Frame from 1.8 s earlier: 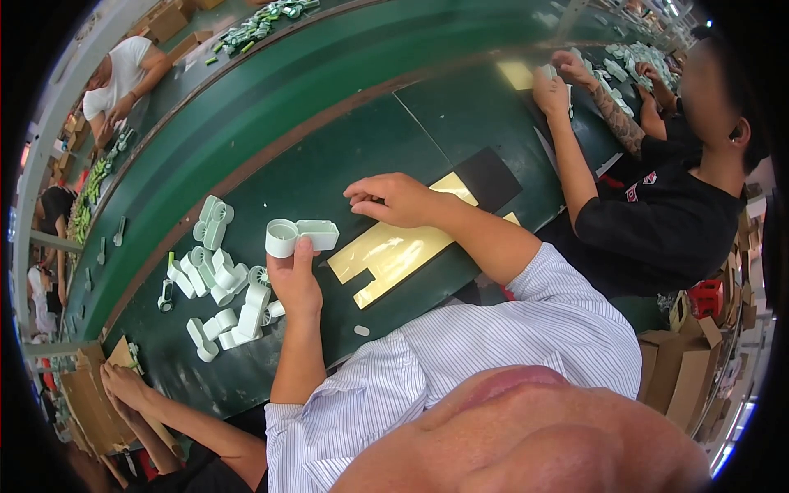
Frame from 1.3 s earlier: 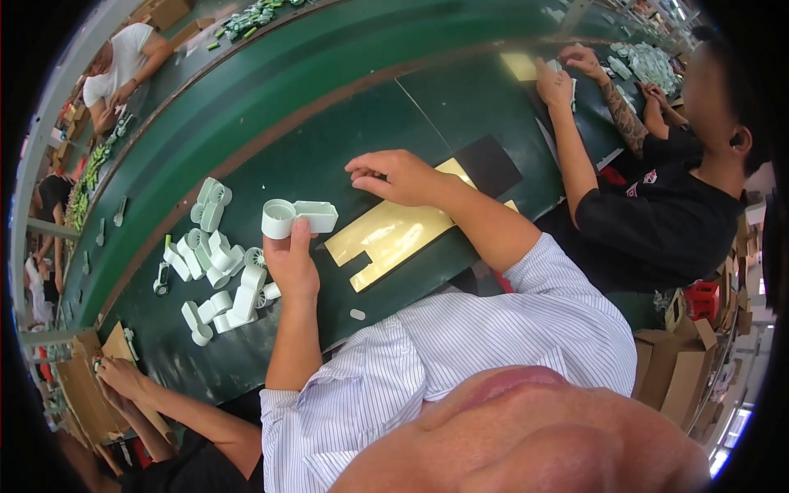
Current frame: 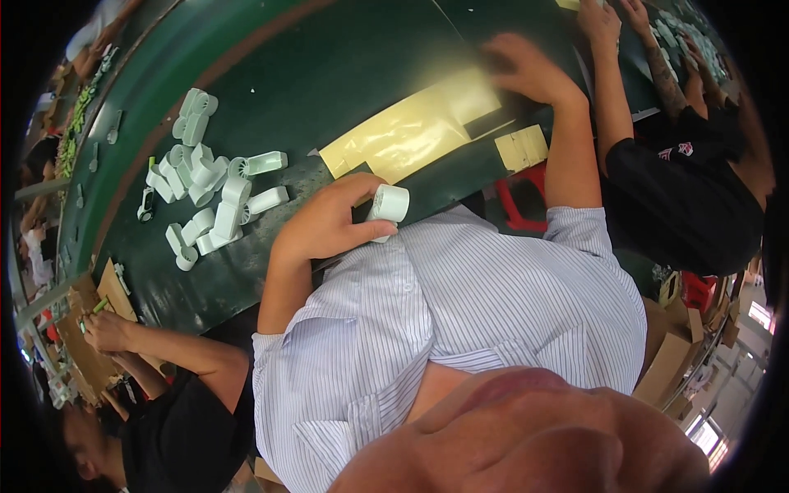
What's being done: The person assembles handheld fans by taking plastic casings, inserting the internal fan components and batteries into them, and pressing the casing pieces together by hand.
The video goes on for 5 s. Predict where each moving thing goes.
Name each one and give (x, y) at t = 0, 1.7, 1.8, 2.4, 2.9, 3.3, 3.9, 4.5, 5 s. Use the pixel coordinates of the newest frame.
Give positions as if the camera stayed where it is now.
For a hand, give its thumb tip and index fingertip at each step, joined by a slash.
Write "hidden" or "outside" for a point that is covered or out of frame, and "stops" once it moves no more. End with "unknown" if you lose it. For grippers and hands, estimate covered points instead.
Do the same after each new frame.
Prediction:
mint fan casing with round head: (387, 210) (329, 111) (328, 112) (331, 122) (318, 123) (316, 122) stops
left hand: (392, 230)/(389, 194) (328, 105)/(332, 94) (327, 106)/(332, 95) (326, 118)/(333, 106) (312, 119)/(322, 108) (309, 118)/(321, 106) (309, 117)/(317, 105) stops
right hand: (494, 78)/(489, 48) (450, 47)/(448, 27) stops

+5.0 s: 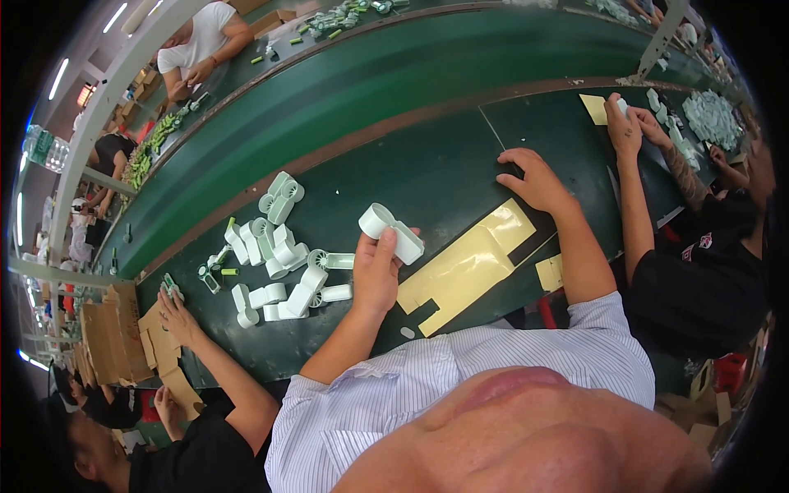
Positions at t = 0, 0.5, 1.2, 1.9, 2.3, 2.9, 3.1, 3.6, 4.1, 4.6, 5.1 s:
mint fan casing with round head: (391, 233) (372, 224) (366, 223) (371, 213) (371, 210) (338, 303) (351, 280) (250, 249) (288, 229) (255, 308) (286, 304)
mint fan casing: (243, 304) (243, 304) (243, 304) (243, 304) (243, 304) (243, 304) (243, 304) (243, 304) (243, 304) (250, 302) (258, 299)
mint fan casing: (284, 312) (284, 312) (284, 312) (284, 312) (284, 312) (284, 312) (284, 312) (284, 312) (284, 312) (284, 312) (324, 320)
mint fan casing: (306, 290) (306, 290) (306, 290) (306, 290) (306, 290) (306, 290) (309, 267) (332, 245) hidden hidden hidden
mint fan casing with grille: (285, 202) (285, 202) (285, 202) (285, 202) (285, 202) (285, 202) (288, 207) (318, 210) hidden hidden hidden
mint fan casing: (235, 244) (235, 244) (235, 244) (235, 244) (235, 244) (235, 244) (235, 244) (247, 236) (258, 228) (257, 244) (257, 244)
left hand: (386, 228)/(393, 218) (368, 223)/(373, 211) (379, 223)/(370, 208) (370, 219)/(374, 197) (380, 218)/(376, 195) (347, 322)/(333, 298) (354, 295)/(342, 274) (264, 256)/(258, 235) (290, 233)/(278, 214) (258, 307)/(252, 286) (300, 301)/(272, 286)

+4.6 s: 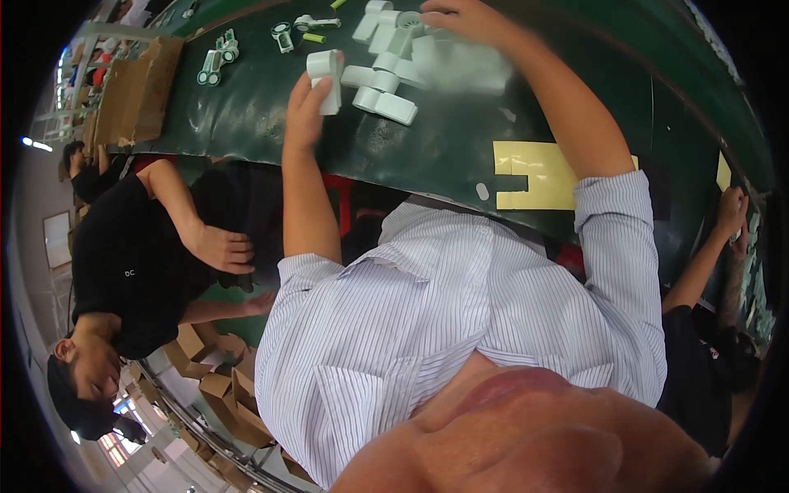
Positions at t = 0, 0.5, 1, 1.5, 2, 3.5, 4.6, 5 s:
mint fan casing with round head: (325, 80) (370, 88) (404, 101) (458, 113) (433, 89) (543, 83) (546, 94) (541, 105)
mint fan casing: (326, 70) (342, 68) (359, 66) (349, 68) stops
mint fan casing: (385, 105) (407, 124) (399, 114) (392, 104) stops
mint fan casing with grille: hidden hidden hidden (459, 65) hidden (466, 29) stops
left hand: (331, 78)/(336, 58) (390, 92)/(366, 63) (421, 109)/(400, 67) (462, 134)/(462, 97) (454, 102)/(444, 75) (549, 81)/(557, 84) (552, 100)/(558, 95) (550, 114)/(552, 106)
right hand: (431, 16)/(428, 5) (385, 18)/outside (410, 1)/outside (475, 76)/(460, 46) (467, 74)/(464, 53) (633, 119)/(635, 105) (607, 130)/(608, 113) (606, 128)/(605, 111)

